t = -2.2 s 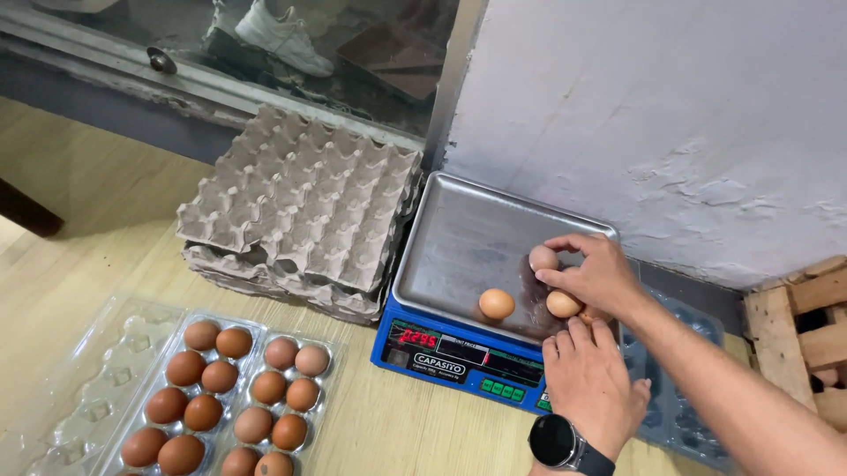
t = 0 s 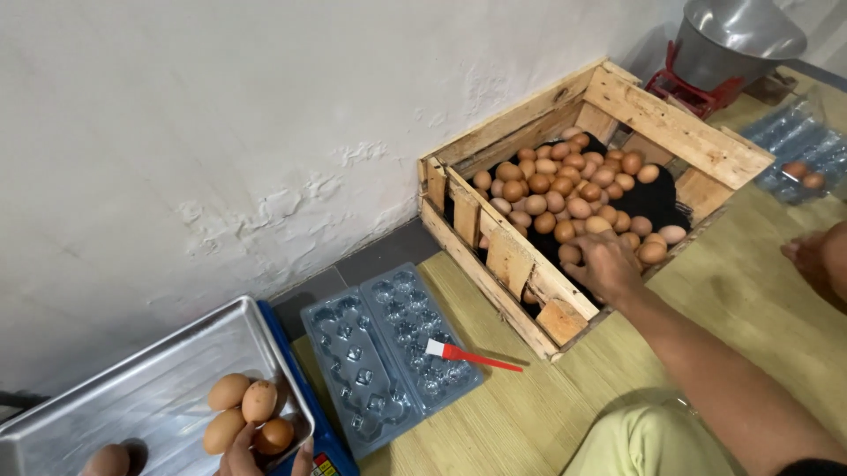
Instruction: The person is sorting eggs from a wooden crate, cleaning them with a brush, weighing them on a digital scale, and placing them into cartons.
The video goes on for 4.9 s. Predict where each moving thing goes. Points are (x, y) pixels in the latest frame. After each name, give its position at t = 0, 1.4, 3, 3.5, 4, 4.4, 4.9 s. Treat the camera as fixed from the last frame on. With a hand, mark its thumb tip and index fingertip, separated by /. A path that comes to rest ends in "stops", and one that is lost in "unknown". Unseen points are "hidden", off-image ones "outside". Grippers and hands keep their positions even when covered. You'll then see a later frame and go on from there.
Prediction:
brown egg: (570, 254) (159, 409) hidden hidden (153, 473) stops
brown egg: hidden hidden (596, 250) (597, 251) (599, 263) (468, 244) (240, 347)
left hand: (309, 443)/(253, 421) (312, 438)/(225, 430) unknown
right hand: (568, 265)/(570, 247) (155, 435)/(144, 410) (635, 262)/(638, 244) (588, 264)/(604, 243) (589, 277)/(603, 253) (468, 262)/(477, 218) (266, 360)/(228, 335)

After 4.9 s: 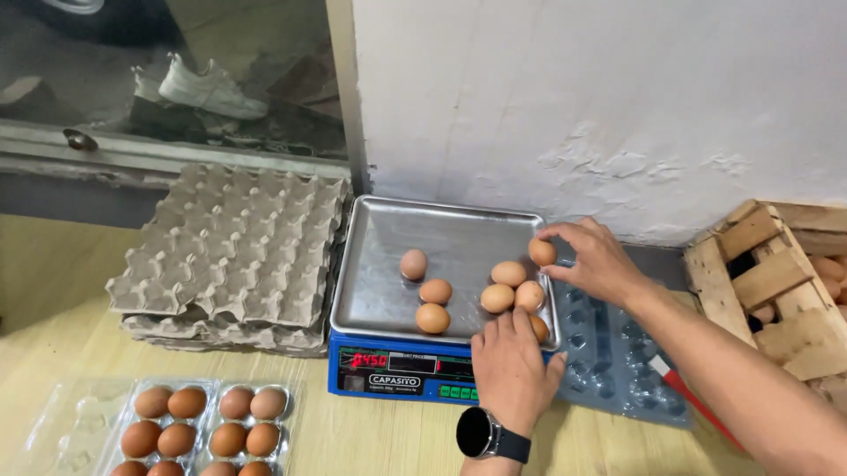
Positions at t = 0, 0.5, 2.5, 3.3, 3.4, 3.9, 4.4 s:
brown egg: (541, 251) (523, 252) (517, 263) stops
light brown egg: hidden hidden outside (473, 253) (457, 258) (450, 258) (459, 276)
left hand: (563, 357)/(522, 316) (561, 354)/(513, 307) (544, 353)/(515, 312) (553, 356)/(512, 317) (553, 356)/(510, 317) (553, 358)/(510, 322) (554, 363)/(513, 326)
right hand: (547, 274)/(539, 236) (529, 276)/(518, 241) outside (472, 272)/(470, 245) (454, 275)/(450, 250) (443, 277)/(437, 250) (639, 277)/(643, 258)

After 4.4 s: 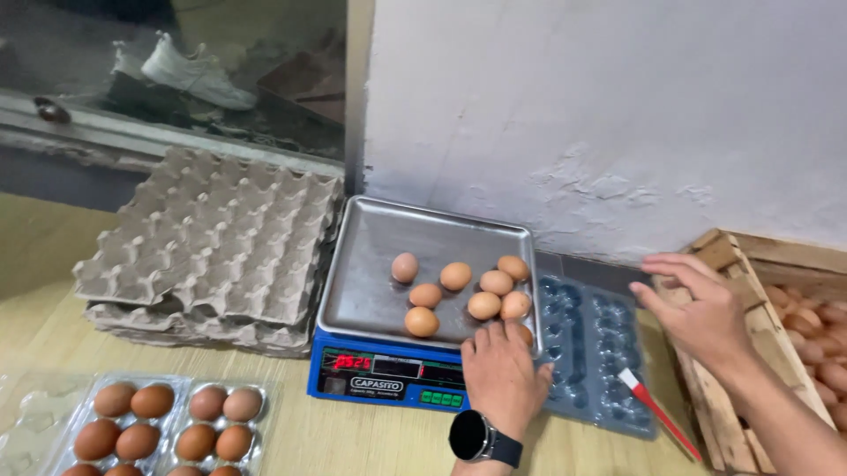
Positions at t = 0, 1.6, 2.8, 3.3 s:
dark brown egg: hidden outside (502, 238) (524, 244)
right hand: (638, 288)/(642, 270) (818, 307)/outside (489, 253)/(502, 224) (687, 426)/(691, 420)

